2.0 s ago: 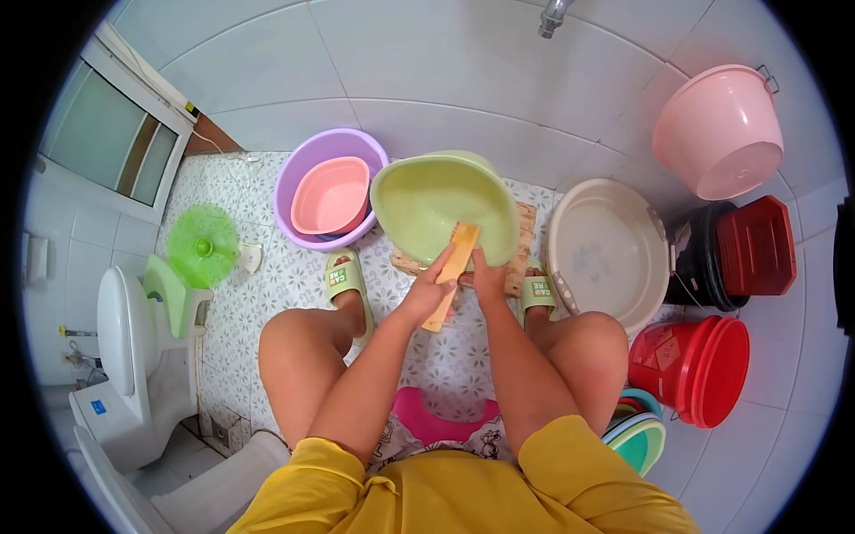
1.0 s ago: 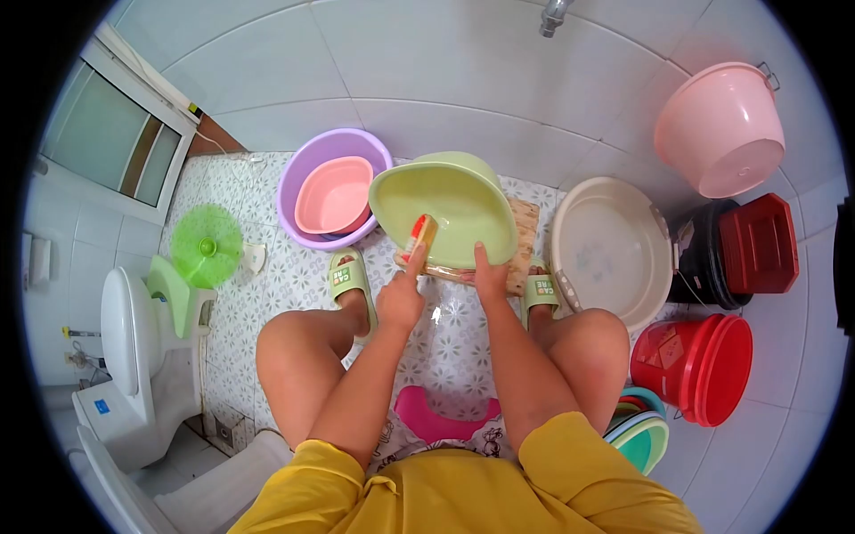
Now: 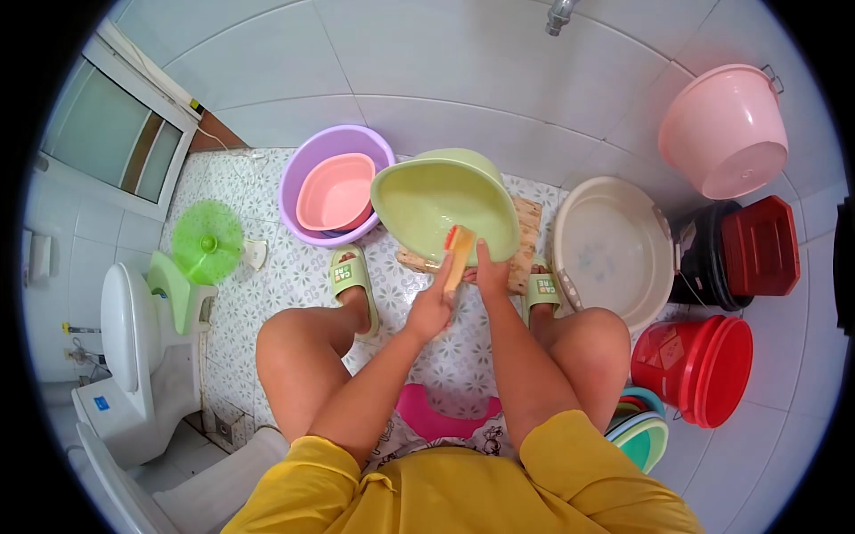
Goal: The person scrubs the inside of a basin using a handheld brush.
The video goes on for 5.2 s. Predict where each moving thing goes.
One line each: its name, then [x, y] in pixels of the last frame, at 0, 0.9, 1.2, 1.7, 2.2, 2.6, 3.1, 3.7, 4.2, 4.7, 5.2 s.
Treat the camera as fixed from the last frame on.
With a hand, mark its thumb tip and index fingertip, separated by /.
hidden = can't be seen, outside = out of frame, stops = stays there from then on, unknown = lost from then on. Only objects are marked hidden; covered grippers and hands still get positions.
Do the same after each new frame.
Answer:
wooden scrub brush with red bristles: [453, 271] [457, 272] [411, 246] [453, 268] [453, 267] [425, 250] [453, 267] [429, 248] [411, 233] [442, 258] [445, 265]
left hand: [446, 296]/[446, 253] [452, 300]/[450, 254] [406, 280]/[413, 232] [448, 293]/[449, 249] [451, 294]/[449, 248] [423, 282]/[429, 234] [454, 282]/[450, 242] [417, 270]/[429, 227] [408, 261]/[420, 219] [439, 286]/[441, 240] [440, 292]/[438, 249]

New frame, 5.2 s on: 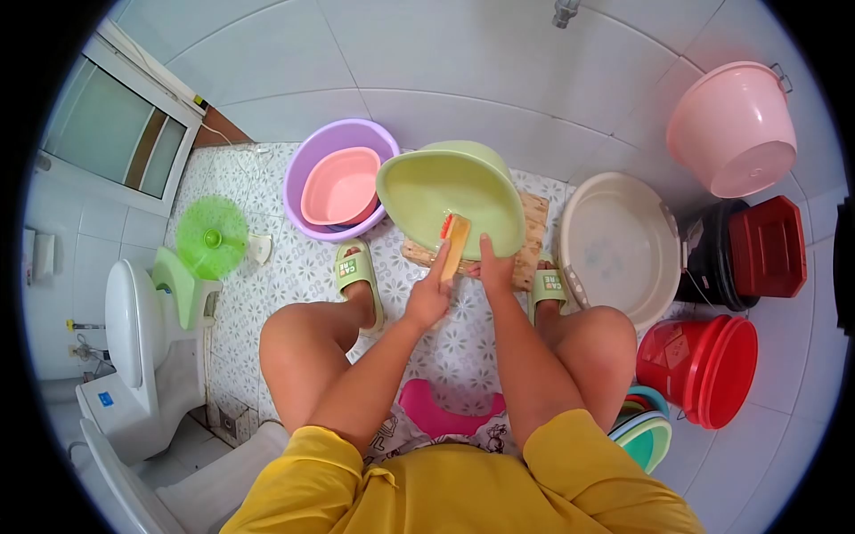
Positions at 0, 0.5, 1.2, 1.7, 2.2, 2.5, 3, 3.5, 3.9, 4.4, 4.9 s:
wooden scrub brush with red bristles: [450, 260] [414, 238] [414, 239] [439, 256] [458, 271] [425, 247] [456, 270] [447, 260] [428, 250] [457, 261] [466, 263]
left hand: [445, 288]/[444, 244] [411, 267]/[418, 227] [412, 277]/[421, 230] [444, 282]/[437, 235] [467, 289]/[457, 247] [420, 283]/[428, 235] [460, 288]/[454, 244] [442, 288]/[442, 243] [430, 284]/[435, 236] [452, 282]/[456, 235] [469, 281]/[456, 246]

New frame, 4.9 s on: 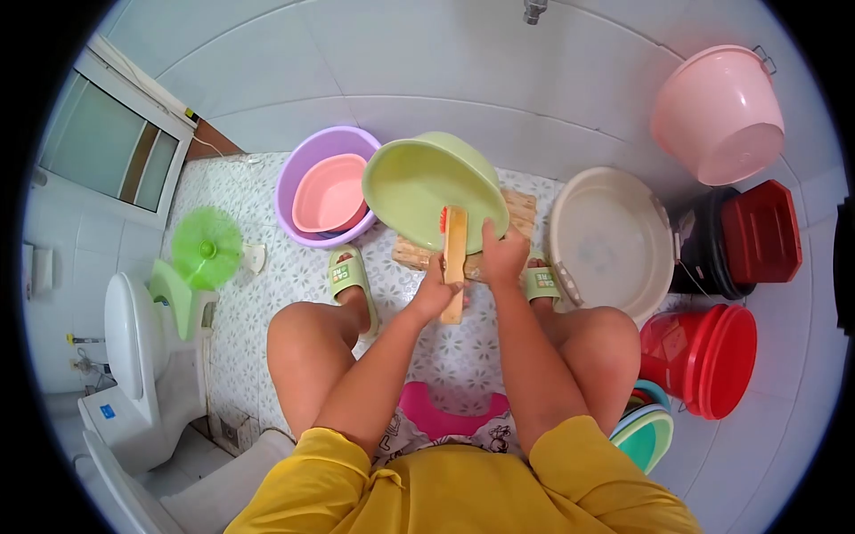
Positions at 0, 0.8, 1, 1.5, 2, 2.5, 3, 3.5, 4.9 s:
light green plastic basin: [436, 195] [495, 198] [494, 198] [491, 196] [488, 197] [482, 197] [477, 201] stops
wooden scrub brush with red bristles: [454, 263] [477, 250] [480, 253] [483, 256] [480, 260] [495, 245] [458, 257] [481, 253] [472, 253]
left hand: [458, 281]/[444, 247] [478, 279]/[456, 240] [483, 278]/[461, 240] [439, 240]/[407, 232] [431, 218]/[424, 210] [430, 234]/[434, 217] [428, 239]/[430, 216] [431, 241]/[429, 226] [425, 236]/[416, 218]
right hand: [489, 221]/[492, 228] [483, 257]/[492, 259] [476, 256]/[484, 262] [476, 255]/[495, 255] [475, 259]/[479, 258] [480, 263]/[503, 223] [446, 277]/[456, 239] [483, 259]/[497, 248] [463, 269]/[481, 231]

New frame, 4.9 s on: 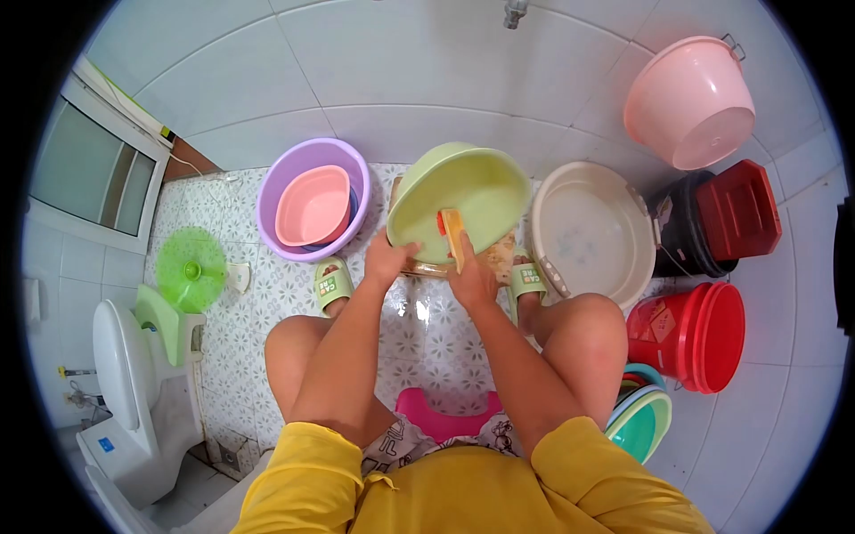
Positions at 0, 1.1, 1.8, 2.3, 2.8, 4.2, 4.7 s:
light green plastic basin: [457, 203] [448, 206] [442, 206] [420, 206] [422, 205] [433, 207] [421, 203]
wooden scrub brush with red bristles: [460, 254] [452, 261] [454, 260] [447, 261] [436, 264] [414, 247] [430, 263]
left hand: [412, 241]/[402, 223] [396, 243]/[394, 231] [393, 236]/[377, 230] [453, 271]/[453, 280] [437, 278]/[440, 269] [416, 253]/[400, 260] [435, 263]/[426, 263]
right hand: [451, 270]/[466, 231] [445, 277]/[459, 231] [458, 253]/[480, 250] [458, 249]/[471, 250] [460, 242]/[475, 247] [462, 241]/[470, 235] [456, 241]/[456, 250]

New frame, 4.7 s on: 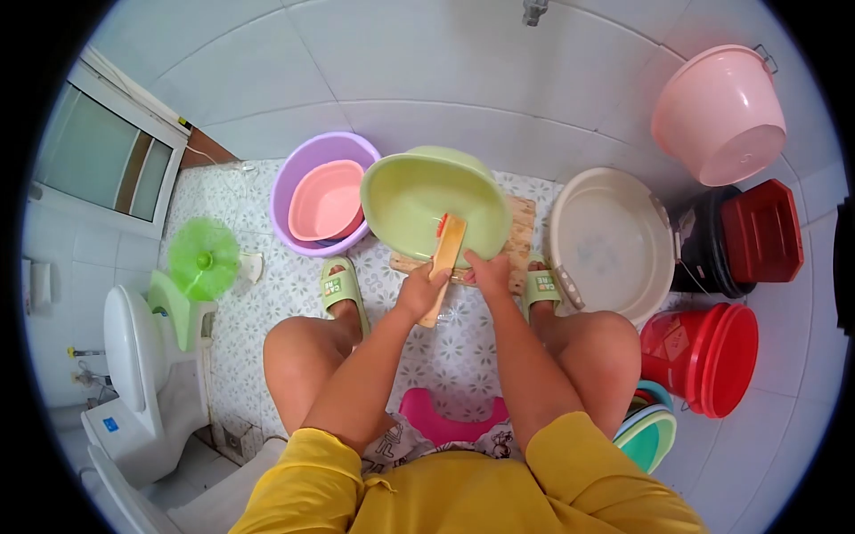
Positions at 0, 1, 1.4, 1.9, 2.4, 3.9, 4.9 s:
wooden scrub brush with red bristles: [442, 268] [419, 266] [451, 281] [428, 275] [412, 269] [416, 258] [451, 273]
left hand: [446, 269]/[438, 268] [423, 275]/[420, 286] [453, 292]/[452, 300] [432, 287]/[432, 298] [415, 281]/[411, 290] [419, 284]/[421, 244] [447, 298]/[449, 259]

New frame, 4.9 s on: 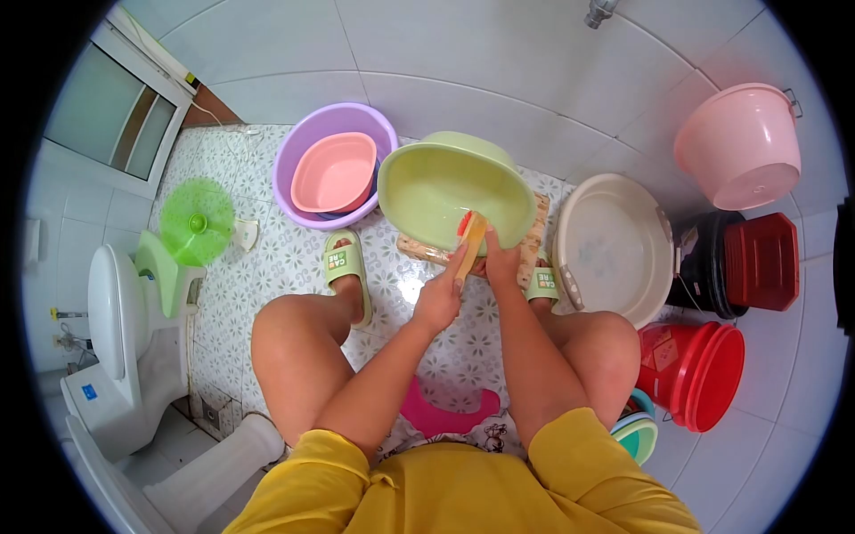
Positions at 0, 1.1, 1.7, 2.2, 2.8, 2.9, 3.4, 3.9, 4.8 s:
wooden scrub brush with red bristles: [462, 260] [444, 253] [443, 250] [421, 229] [423, 227] [433, 233] [419, 226] [459, 254] [448, 251]
left hand: [456, 285]/[462, 245] [439, 279]/[441, 240] [434, 268]/[437, 230] [420, 259]/[425, 220] [425, 259]/[426, 216] [428, 257]/[428, 216] [421, 256]/[425, 217] [454, 277]/[458, 238] [450, 280]/[445, 239]

